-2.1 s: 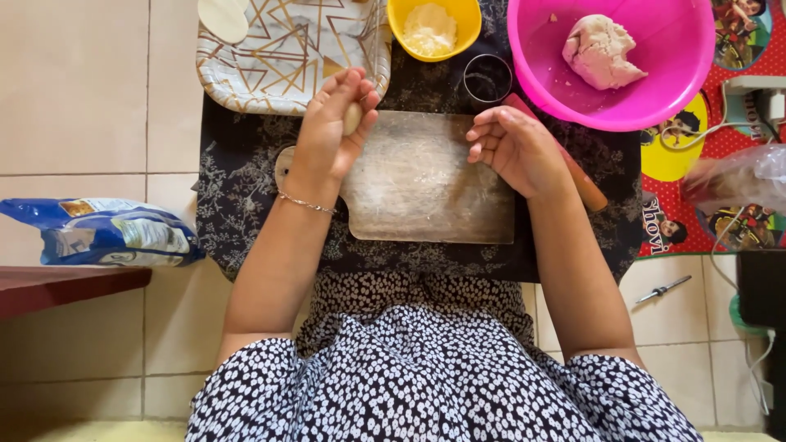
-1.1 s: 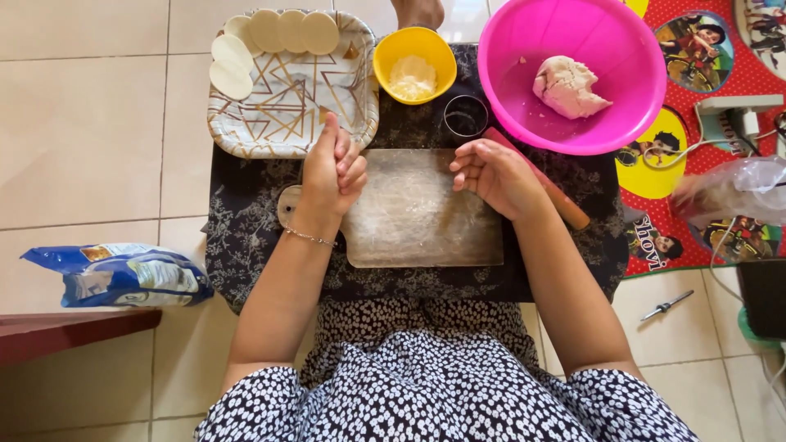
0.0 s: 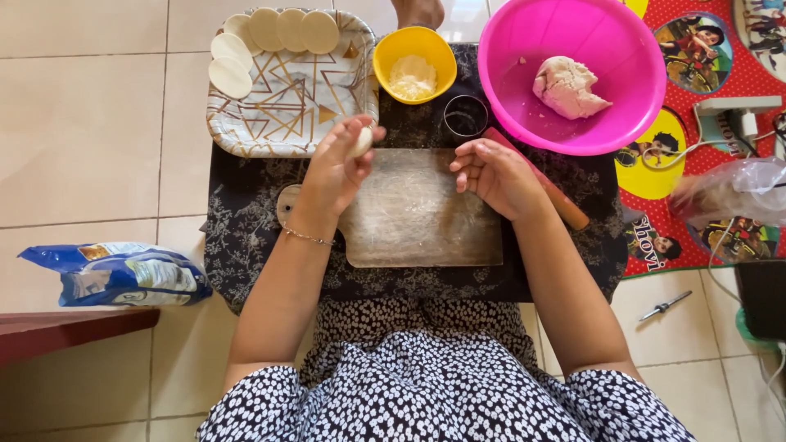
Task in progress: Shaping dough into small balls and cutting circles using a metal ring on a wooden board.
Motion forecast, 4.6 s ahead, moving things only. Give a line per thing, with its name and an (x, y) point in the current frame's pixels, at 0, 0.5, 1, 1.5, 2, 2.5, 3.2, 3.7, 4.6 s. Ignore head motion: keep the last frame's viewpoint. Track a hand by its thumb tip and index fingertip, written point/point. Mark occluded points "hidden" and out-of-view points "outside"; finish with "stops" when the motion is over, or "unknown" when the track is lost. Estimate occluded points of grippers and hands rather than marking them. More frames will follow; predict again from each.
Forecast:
small white dough ball: (361, 141) (335, 157) (367, 126) (375, 142) (382, 159) (448, 164) (449, 170) (454, 168) (461, 163)
left hand: (353, 118)/(366, 117) (310, 109)/(341, 152) (358, 118)/(363, 112) (308, 119)/(325, 167) (338, 105)/(399, 94) (378, 108)/(420, 105) (391, 128)/(417, 133) (411, 141)/(420, 143) (406, 137)/(417, 141)
right hand: (482, 145)/(460, 147) (484, 144)/(460, 147) (485, 144)/(459, 147) (482, 142)/(456, 148) (400, 170)/(413, 124) (449, 134)/(433, 155) (446, 144)/(429, 158) (448, 155)/(437, 148) (456, 151)/(444, 138)

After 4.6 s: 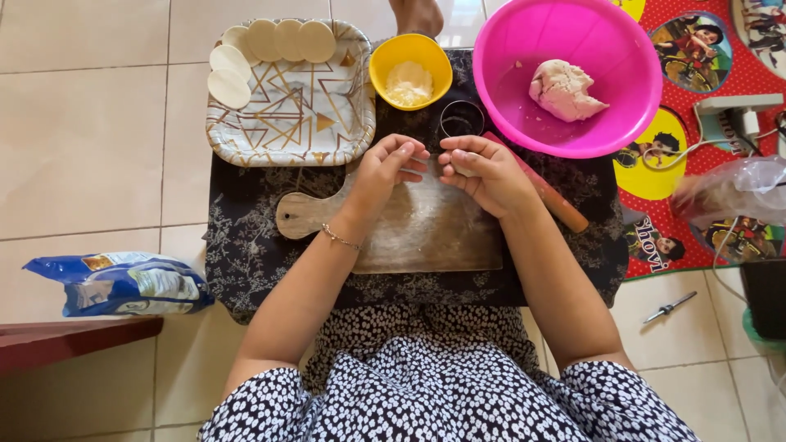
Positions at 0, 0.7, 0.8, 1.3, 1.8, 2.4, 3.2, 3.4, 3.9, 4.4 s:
small white dough ball: (464, 167) (457, 155) (456, 161) (469, 163) (482, 165) (449, 150) (388, 157) (377, 165) (398, 158) (372, 169)
left hand: (408, 142)/(420, 146) (411, 144)/(421, 148) (410, 144)/(421, 147) (409, 145)/(421, 149) (411, 145)/(421, 149) (401, 136)/(436, 158) (383, 135)/(394, 134) (384, 130)/(391, 131) (391, 141)/(400, 130) (364, 121)/(392, 145)
right hand: (458, 155)/(447, 142) (470, 140)/(449, 133) (465, 143)/(446, 140) (496, 117)/(488, 163) (489, 121)/(466, 144) (441, 162)/(444, 133) (447, 150)/(444, 129) (449, 150)/(446, 133) stops

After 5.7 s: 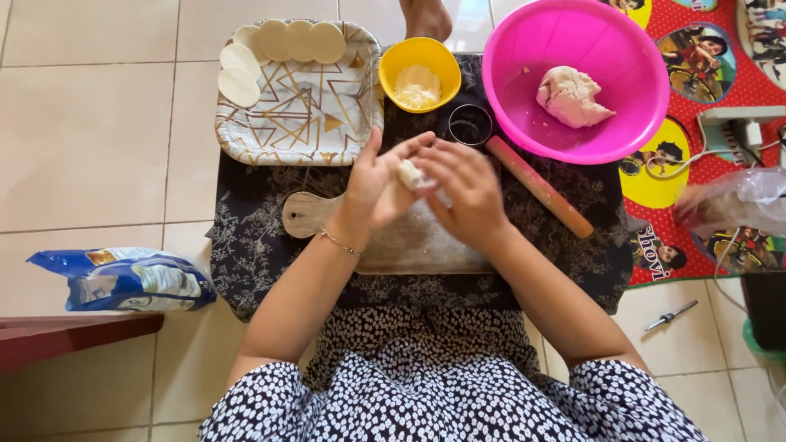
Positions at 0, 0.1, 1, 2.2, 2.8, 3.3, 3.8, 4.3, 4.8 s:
small white dough ball: (410, 174) hidden hidden (481, 154) (478, 167) (467, 160) (478, 160) (488, 159) (489, 165)
left hand: (371, 122)/(431, 131) (368, 122)/(439, 131) (366, 124)/(411, 133) stops
right hand: (419, 183)/(415, 159) (399, 198)/(393, 158) (489, 125)/(475, 181) (488, 129)/(464, 143) (478, 140)/(468, 151) (475, 145)/(456, 141) (503, 121)/(495, 170) (494, 126)/(468, 149) (501, 120)/(494, 167)

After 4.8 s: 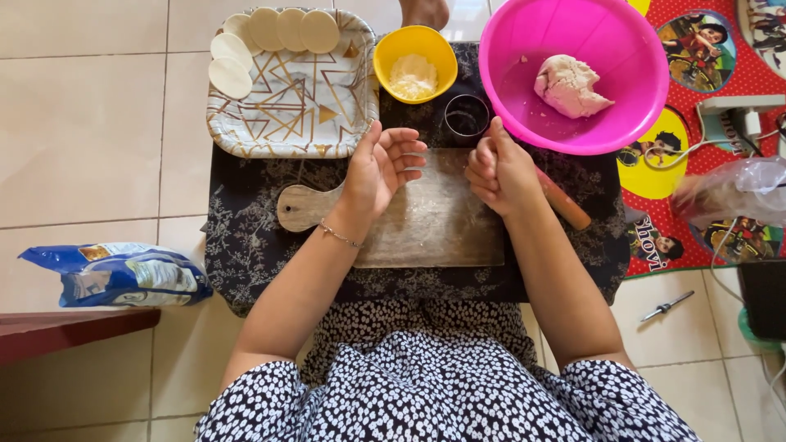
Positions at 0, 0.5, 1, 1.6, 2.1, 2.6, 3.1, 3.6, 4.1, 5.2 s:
small white dough ball: (488, 160) (489, 166) (492, 163) (496, 158) (479, 153) (499, 160) (491, 158) (475, 163) hidden (479, 173)
left hand: (373, 120)/(413, 133) (372, 120)/(413, 132) (371, 120)/(412, 132) (370, 120)/(412, 132) (371, 120)/(413, 132) (375, 121)/(417, 135) (379, 120)/(422, 136) (379, 120)/(421, 137) (378, 120)/(420, 137) (350, 155)/(380, 154)
right hand: (501, 115)/(493, 162) (495, 118)/(479, 154) (503, 114)/(502, 158) (503, 115)/(491, 146) (487, 127)/(467, 134) (524, 109)/(489, 155) (517, 111)/(476, 148) (466, 145)/(460, 145) (508, 113)/(500, 160) (486, 150)/(471, 148)

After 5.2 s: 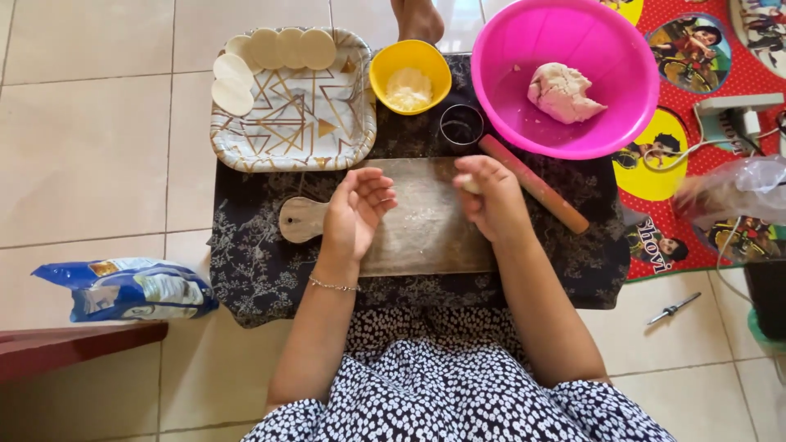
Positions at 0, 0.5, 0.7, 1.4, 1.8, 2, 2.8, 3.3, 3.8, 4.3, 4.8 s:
small white dough ball: (472, 185) (465, 186) (463, 186) (472, 186) (470, 185) (479, 187) (485, 181) (485, 184) (485, 187) (480, 187) (488, 188)
right hand: (477, 163)/(463, 162) (493, 150)/(483, 193) (468, 168)/(456, 170) (475, 162)/(461, 161) (478, 163)/(459, 162) (484, 159)/(473, 175) (489, 156)/(477, 179) (498, 148)/(486, 192) (488, 156)/(472, 171) (491, 149)/(472, 184) (499, 150)/(482, 185)

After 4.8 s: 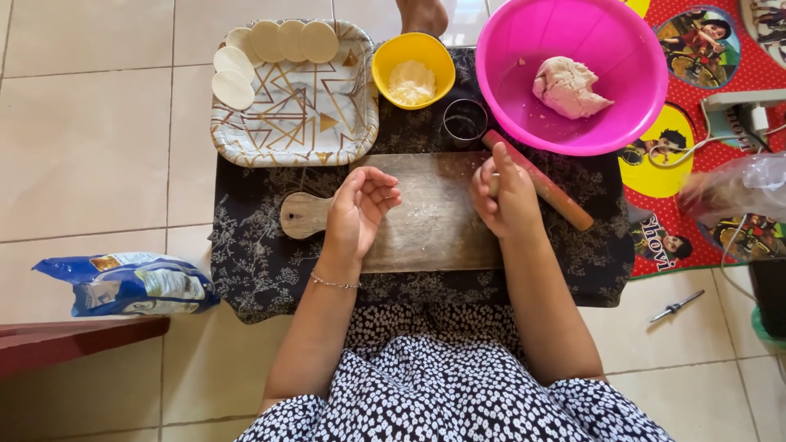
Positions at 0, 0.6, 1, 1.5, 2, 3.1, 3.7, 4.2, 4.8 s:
small white dough ball: (494, 183) (495, 175) (492, 181) (493, 183) (494, 184) (509, 181) (501, 176) (477, 174) (501, 179)
left hand: (356, 171)/(378, 175) (356, 171)/(377, 175) (356, 172)/(377, 176) (377, 178)/(393, 178) unknown
right hand: (506, 144)/(488, 179) (519, 137)/(483, 159) (502, 147)/(487, 172) (515, 139)/(506, 181) (500, 160)/(493, 166) (527, 139)/(505, 167) (526, 139)/(493, 157) (493, 160)/(471, 146) (512, 144)/(495, 171)

